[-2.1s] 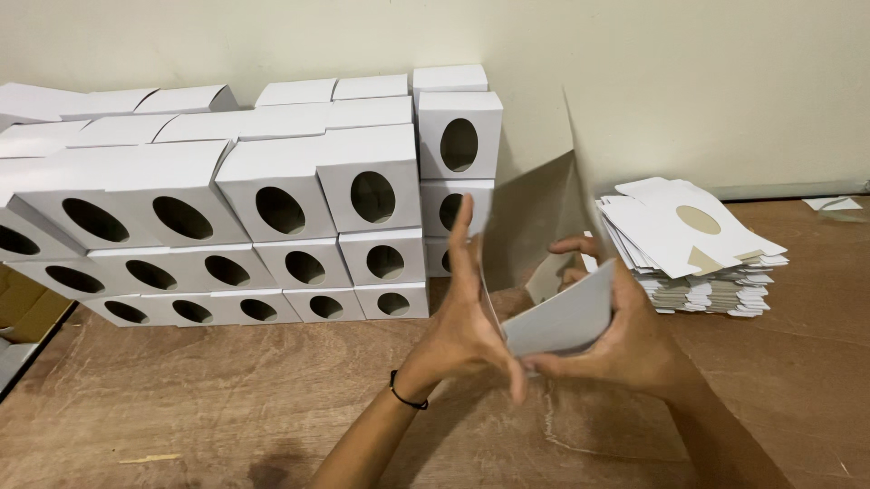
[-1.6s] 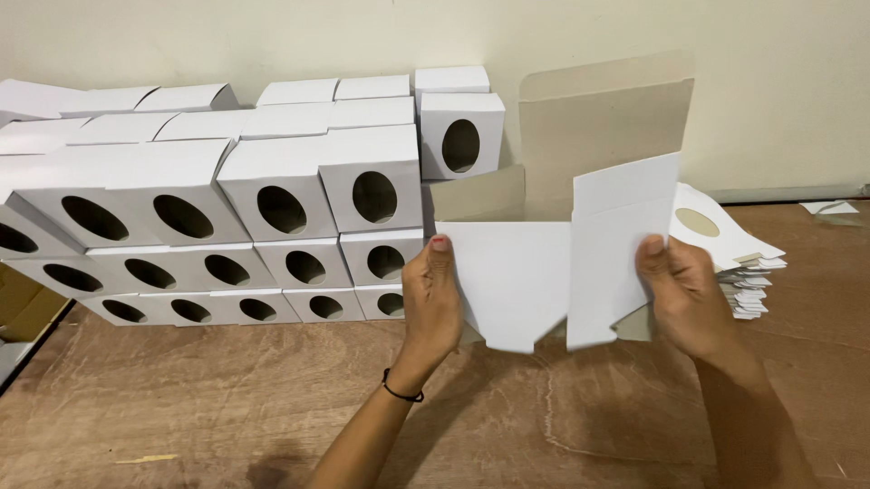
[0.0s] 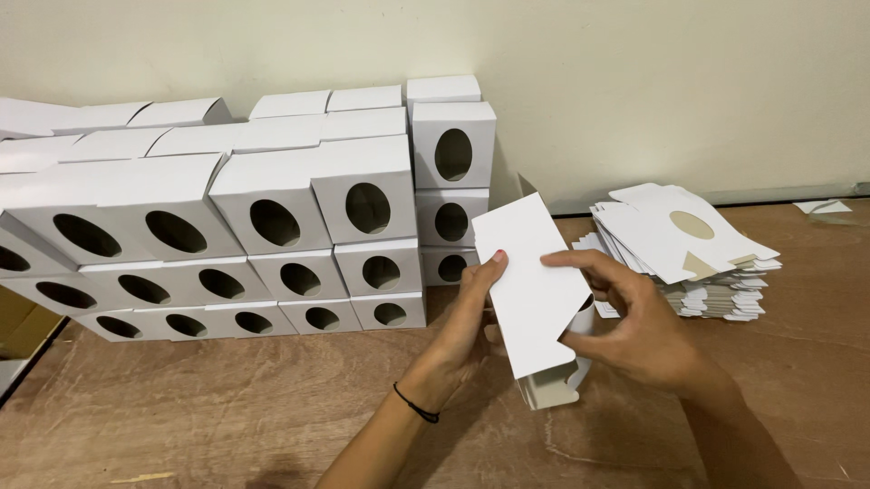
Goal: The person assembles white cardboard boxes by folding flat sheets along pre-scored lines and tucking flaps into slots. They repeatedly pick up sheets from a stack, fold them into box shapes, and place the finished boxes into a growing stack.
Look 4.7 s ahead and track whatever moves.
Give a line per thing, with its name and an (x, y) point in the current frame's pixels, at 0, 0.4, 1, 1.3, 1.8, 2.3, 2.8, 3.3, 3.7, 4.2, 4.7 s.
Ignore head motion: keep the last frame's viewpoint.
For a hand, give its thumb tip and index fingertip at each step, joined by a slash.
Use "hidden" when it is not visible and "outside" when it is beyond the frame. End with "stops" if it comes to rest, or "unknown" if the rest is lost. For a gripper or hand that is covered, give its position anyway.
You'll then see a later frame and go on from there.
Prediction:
white cardboard box with oval window: (534, 296) (563, 280) (568, 247) (542, 239) (532, 247) (528, 260) (513, 285) (528, 281) (565, 280) (561, 276) (543, 277)
left hand: (497, 254)/(503, 277) (557, 342)/(471, 225) (527, 298)/(471, 244) (528, 293)/(464, 254) (509, 290)/(466, 261) (501, 276)/(483, 224) (472, 260)/(479, 262) (506, 279)/(515, 273) (486, 321)/(519, 236) (516, 279)/(519, 228) (501, 268)/(487, 230)
right hand: (558, 339)/(544, 265) (609, 297)/(602, 215) (618, 267)/(616, 255) (591, 266)/(585, 271) (549, 285)/(553, 303) (535, 298)/(552, 334) (565, 284)/(536, 275) (583, 292)/(567, 211) (601, 264)/(596, 230) (595, 260)/(602, 245) (539, 289)/(562, 285)

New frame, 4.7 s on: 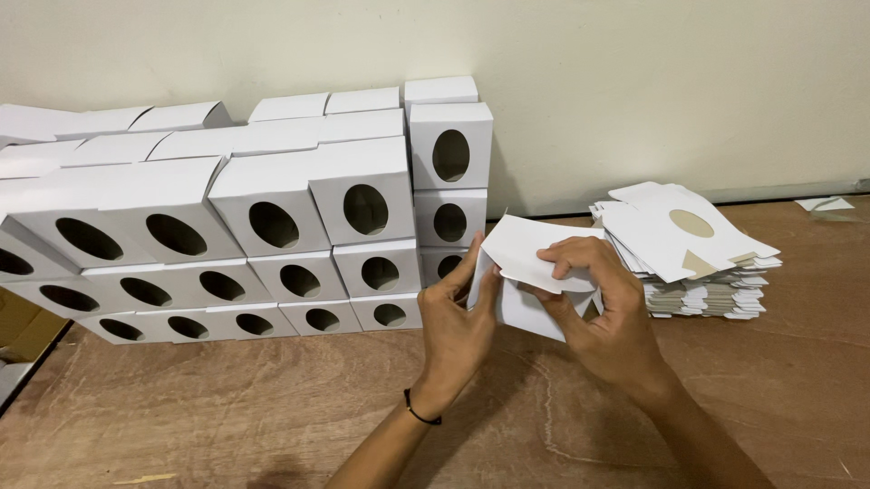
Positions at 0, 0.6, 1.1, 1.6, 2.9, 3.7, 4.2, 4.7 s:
white cardboard box with oval window: (538, 276) (531, 281) (540, 280) (559, 266) (533, 328) stops
left hand: (497, 267)/(483, 229) (487, 272)/(480, 247) (491, 268)/(495, 245) (523, 274)/(508, 247) (515, 358)/(516, 331) (529, 370)/(531, 335) (525, 366)/(535, 343) (519, 358)/(535, 340)
right hand: (534, 287)/(557, 284) (534, 301)/(524, 269) (548, 280)/(525, 257) (585, 252)/(560, 235) (550, 357)/(538, 336) (529, 375)/(527, 340) (532, 380)/(529, 348) (535, 362)/(531, 350)

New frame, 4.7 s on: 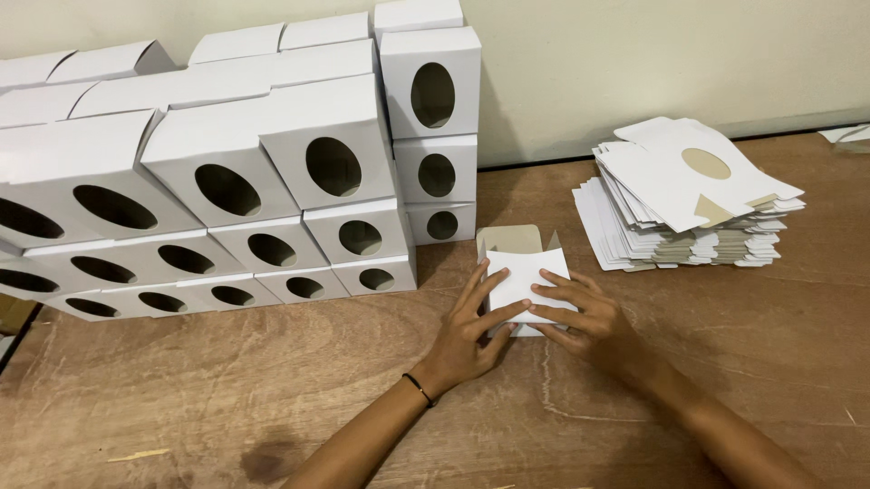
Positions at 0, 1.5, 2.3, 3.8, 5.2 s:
left hand: (514, 322)/(532, 303) (512, 314)/(511, 316) (511, 314)/(501, 329) (517, 330)/(513, 321) (517, 327)/(495, 299)
right hand: (531, 325)/(527, 314) (534, 313)/(555, 293) (532, 317)/(542, 310) (533, 343)/(574, 252) (523, 340)/(520, 315)

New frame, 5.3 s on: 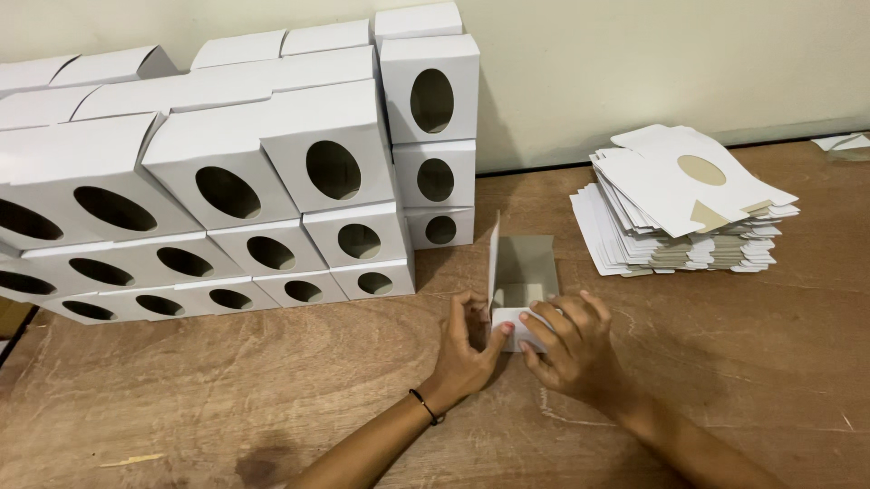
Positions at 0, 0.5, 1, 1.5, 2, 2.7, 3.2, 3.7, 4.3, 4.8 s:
white cardboard box with oval window: (523, 292) (525, 293) (524, 299) (527, 331) (519, 314) (513, 312) (515, 307) (525, 316) (527, 323) (532, 340)
left hand: (510, 322)/(488, 303) (508, 331)/(472, 320) (499, 326)/(503, 317) (527, 374)/(495, 284) (476, 314)/(471, 288) (522, 356)/(507, 353) (534, 354)/(462, 275) (481, 320)/(479, 282) (500, 301)/(495, 289) (516, 305)/(516, 306)
right hand: (521, 346)/(527, 316) (526, 339)/(519, 331) (544, 326)/(553, 298) (560, 376)/(535, 314) (546, 339)/(537, 321) (537, 341)/(529, 346) (533, 338)/(539, 329) (571, 327)/(586, 270) (550, 301)/(550, 295) (537, 308)/(535, 301)

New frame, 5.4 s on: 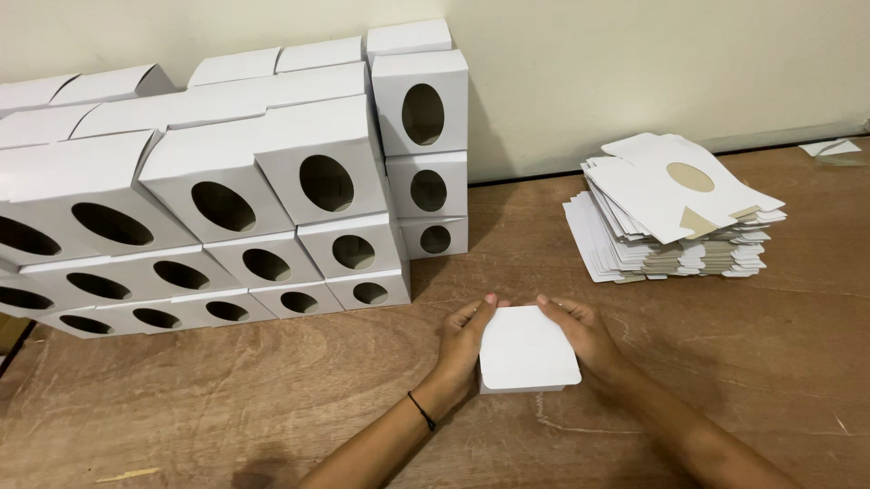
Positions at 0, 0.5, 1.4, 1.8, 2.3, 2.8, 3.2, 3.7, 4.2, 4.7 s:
white cardboard box with oval window: (527, 348) (507, 327) (499, 320) (499, 322) (507, 318) (521, 304) (521, 300) (514, 289) (475, 267) (436, 256)
left hand: (496, 296)/(509, 307) (501, 346)/(500, 318) (516, 361)/(484, 294) (516, 363)/(492, 310) (504, 343)/(474, 312) (498, 357)/(491, 286) (525, 384)/(510, 317) (496, 324)/(472, 290) (465, 308)/(455, 299) (463, 308)/(434, 285)
right hand: (532, 298)/(523, 308) (530, 342)/(518, 315) (520, 336)/(519, 329) (521, 338)/(515, 337) (541, 327)/(544, 292) (517, 363)/(555, 304) (529, 338)/(548, 283) (555, 315)/(586, 294) (512, 293)/(514, 273) (475, 283)/(486, 263)

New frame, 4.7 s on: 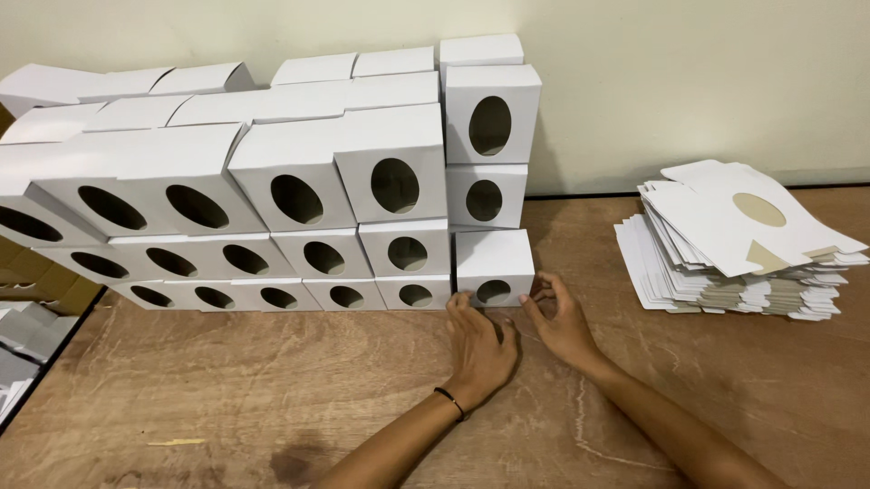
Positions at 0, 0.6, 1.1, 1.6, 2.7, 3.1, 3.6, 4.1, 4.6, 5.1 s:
white cardboard box blank with oval window: (754, 217) (754, 217) (754, 217) (749, 217) (601, 231) (602, 227) (637, 259) (607, 269) (650, 249) (643, 272)
left hand: (506, 322)/(479, 296) (538, 345)/(531, 347) (583, 337)/(582, 335) (580, 339)/(575, 338) (572, 288)/(589, 298) (558, 288)/(578, 316) (597, 358)/(595, 234) (572, 366)/(543, 206) (531, 258)/(510, 298) (545, 258)/(515, 214)
right hand: (521, 298)/(533, 279) (535, 293)/(532, 289) (606, 284)/(596, 273) (690, 255)/(698, 258) (580, 308)/(629, 226) (561, 308)/(628, 231) (560, 352)/(610, 269) (571, 368)/(626, 254) (675, 267)/(668, 252) (768, 403)/(703, 245)

